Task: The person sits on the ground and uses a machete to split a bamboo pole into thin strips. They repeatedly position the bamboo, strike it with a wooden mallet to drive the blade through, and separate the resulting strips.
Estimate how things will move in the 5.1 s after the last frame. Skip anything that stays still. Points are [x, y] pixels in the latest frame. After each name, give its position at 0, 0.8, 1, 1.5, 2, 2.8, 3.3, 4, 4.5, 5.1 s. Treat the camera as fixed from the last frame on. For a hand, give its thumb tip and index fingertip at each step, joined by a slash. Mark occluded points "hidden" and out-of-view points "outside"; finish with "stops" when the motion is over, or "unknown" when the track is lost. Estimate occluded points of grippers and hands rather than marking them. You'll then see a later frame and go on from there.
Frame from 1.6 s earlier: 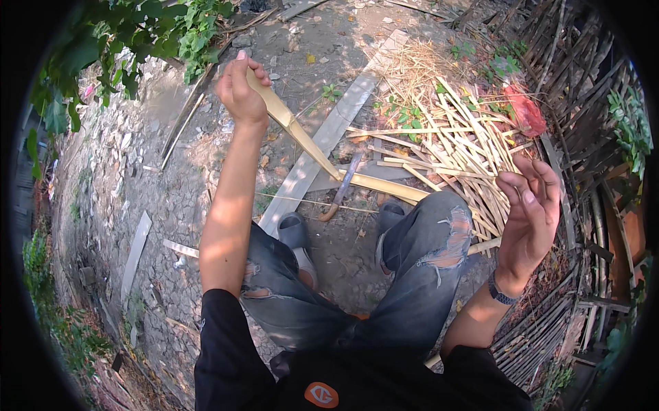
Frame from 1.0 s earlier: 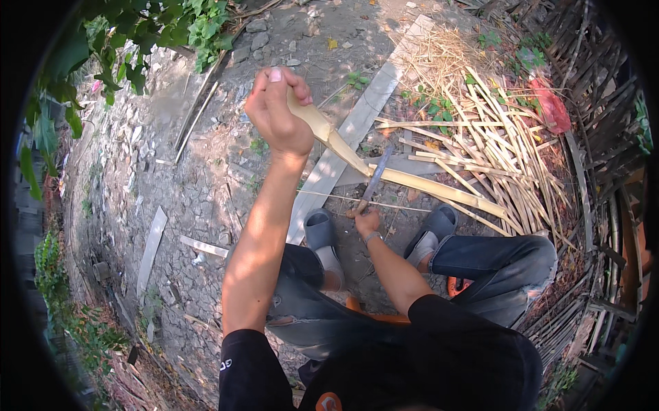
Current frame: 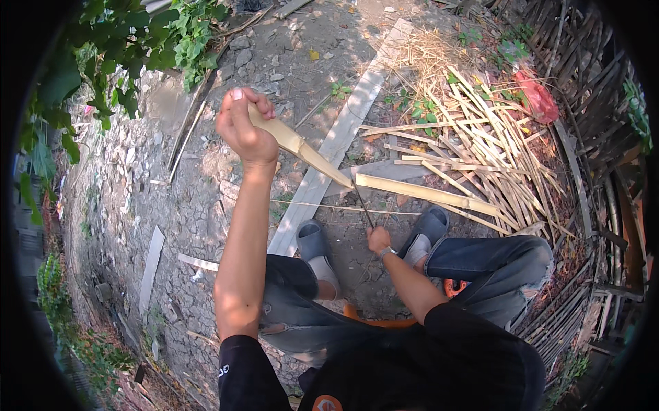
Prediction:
machete with wooden handle: [364, 209] [384, 192] [390, 167] [418, 175] [334, 208] [323, 202] [320, 205] [333, 193] [313, 203] [282, 209]
wide split bamboo piece: [300, 146] [277, 173] [308, 162] [305, 153] [325, 161] [325, 162] [324, 167] [332, 186] [318, 181] [326, 200]
left hand: [235, 90]/[255, 99] [225, 120]/[251, 108] [298, 110]/[297, 96] [288, 119]/[288, 120] [324, 128]/[318, 132] [324, 129]/[316, 129] [319, 145]/[306, 116] [383, 277]/[348, 223] [363, 246]/[355, 230] [328, 262]/[336, 255]
right hand: [366, 225]/[372, 232] [387, 208]/[388, 218] [385, 191]/[388, 199] [406, 226]/[401, 215] [363, 253]/[369, 200] [355, 245]/[361, 193] [340, 254]/[351, 199] [342, 252]/[353, 203] [411, 267]/[432, 204] [446, 294]/[456, 293]

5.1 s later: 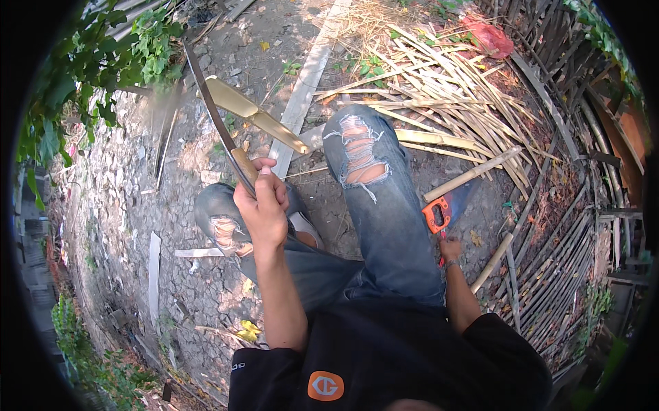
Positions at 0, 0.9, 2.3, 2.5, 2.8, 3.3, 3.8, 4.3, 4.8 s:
machete with wooden handle: [217, 121] [220, 120] [219, 101] [222, 85] [240, 81] [278, 69] [270, 96] [270, 96] [294, 124]
wide split bamboo piece: [253, 114] [263, 109] [247, 96] [257, 91] [262, 78] [296, 71] [282, 66] [279, 66] [298, 59]
thick wooden stick mallet: [473, 174] [474, 172] [595, 35] [597, 51] [374, 81] [399, 49] [425, 19] [330, 96] outside
left hand: [264, 167]/[274, 164] [271, 178]/[280, 173] [224, 148]/[224, 145] [215, 121]/[214, 135] [232, 103]/[227, 122] [240, 93]/[245, 115] [255, 111]/[262, 122] [257, 120]/[262, 135] [280, 140]/[282, 155]
right hand: [438, 237]/[450, 236] [438, 187]/[446, 193] unknown

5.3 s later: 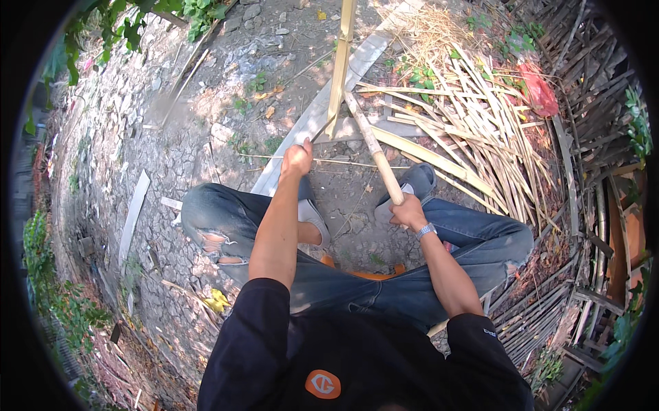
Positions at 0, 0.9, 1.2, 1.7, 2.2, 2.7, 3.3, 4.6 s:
machete with wooden handle: [321, 129] [319, 142] [314, 143] [315, 143] [320, 143] [320, 148] [325, 150] [426, 134]
wide split bamboo piece: [343, 46] [348, 49] [284, 49] [294, 49] [300, 48] [277, 101] stops
narrow bamboo strip: hidden hidden hidden hidden [309, 80] [315, 142] stops
thick wooden stick mallet: [375, 149] [375, 150] [499, 45] [382, 138] [380, 164] [504, 98] [573, 212] hidden
left hand: [307, 139]/[303, 153] [308, 151]/[303, 165] [301, 154]/[298, 167] [305, 151]/[302, 167] [308, 151]/[303, 163] [305, 153]/[311, 170] [322, 167]/[315, 180] [340, 167]/[329, 154]
right hand: [394, 202]/[398, 197] [386, 199]/[390, 196] [450, 81]/[454, 83] [387, 199]/[390, 198] [391, 227]/[394, 222] [453, 167]/[457, 166] [547, 216]/[546, 216] [400, 167]/[395, 169]

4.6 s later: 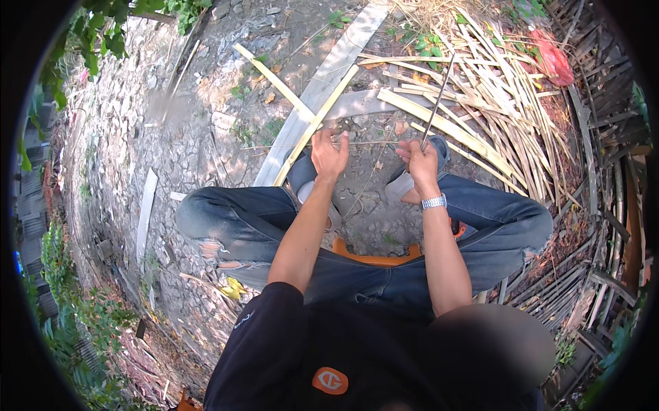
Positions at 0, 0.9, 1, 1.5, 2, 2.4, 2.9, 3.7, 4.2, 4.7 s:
machete with wooden handle: [437, 105] [401, 153] [399, 151] [404, 150] [407, 135] [441, 65] [409, 61] [425, 99] [398, 98] [365, 40]
wide split bamboo piece: [276, 82] [276, 82] [276, 82] [275, 77] [284, 61] [343, 17] [387, 17] [318, 58] [328, 57] [352, 62]
narrow bamboo strip: [315, 122] [275, 128] [267, 127] stops
left hand: [346, 145]/[334, 131] [280, 150]/[269, 150] [300, 132]/[290, 135] [320, 125]/[311, 129] [316, 83]/[318, 76] [390, 162]/[383, 122] [360, 135]/[332, 103] [309, 34]/[310, 30] [330, 37]/[327, 36] [351, 44]/[351, 40]
right hand: [410, 141]/[405, 144] [392, 174]/[390, 177] [391, 176]/[390, 179] [396, 177]/[394, 178] [399, 163]/[397, 167] [412, 97]/[421, 109] [377, 130]/[391, 127] [392, 158]/[400, 154] [385, 162]/[390, 173] [389, 111]/[372, 155]

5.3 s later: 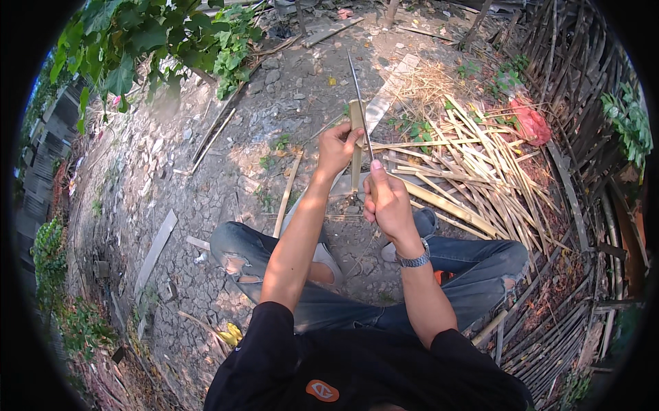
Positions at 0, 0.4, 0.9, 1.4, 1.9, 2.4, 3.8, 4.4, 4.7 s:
machete with wooden handle: [364, 123] [364, 122] [363, 122] [358, 112] [356, 111] [349, 114] [346, 123] [335, 115] [336, 124]
wide split bamboo piece: [357, 144] [358, 143] [358, 144] [354, 132] [355, 126] [354, 128] [355, 136] [356, 141] [348, 136]
thick wooden stick mallet: [417, 272] [417, 272] [417, 272] [417, 272] [417, 272] [417, 272] [417, 272] [419, 288] [429, 271]
left hand: [358, 132]/[361, 128] [360, 132]/[361, 128] [360, 133]/[360, 129] [356, 120]/[357, 118] [328, 154]/[327, 144] [356, 183]/[338, 161] [346, 162]/[349, 171] [338, 161]/[341, 170] [343, 162]/[346, 167]
right hand: [378, 161]/[366, 192] [377, 162]/[366, 193] [375, 162]/[365, 192] [371, 146]/[358, 176] [360, 138]/[344, 169] [349, 143]/[337, 169] [528, 241]/[522, 234] [412, 317]/[426, 312] [417, 319]/[429, 312]

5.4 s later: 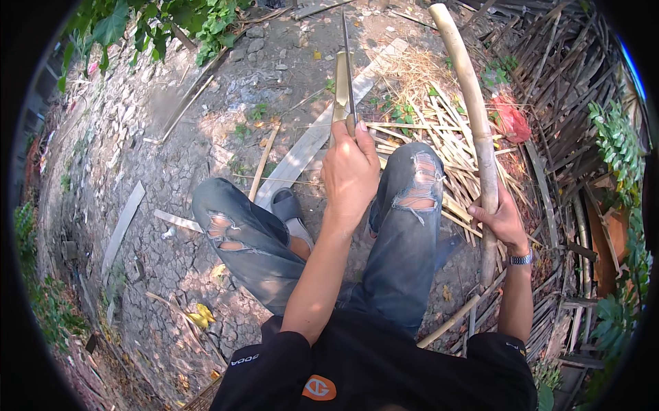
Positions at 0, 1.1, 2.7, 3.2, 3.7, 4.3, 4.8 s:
machete with wooden handle: [350, 84] [338, 107] [320, 108] [317, 147] [311, 163] [319, 173] [344, 152]
wide split bamboo piece: [341, 103] [344, 92] [334, 84] [332, 82] [311, 103] [335, 115] [436, 130]
thick wooden stick mallet: [481, 134] [486, 21] [524, 81] [450, 106] [380, 144] [451, 252] hidden
left hand: [362, 129]/[350, 136] [340, 134]/[336, 143] [302, 127]/[293, 150] [309, 164]/[302, 175] [305, 182]/[300, 190] [318, 188]/[309, 189] [337, 180]/[325, 181]
right hand: [475, 201]/[486, 170] [465, 26]/[468, 22] [552, 85]/[531, 74] [438, 130]/[434, 137] [397, 203]/[403, 202] [443, 265]/[460, 265] [458, 106]/[447, 106]

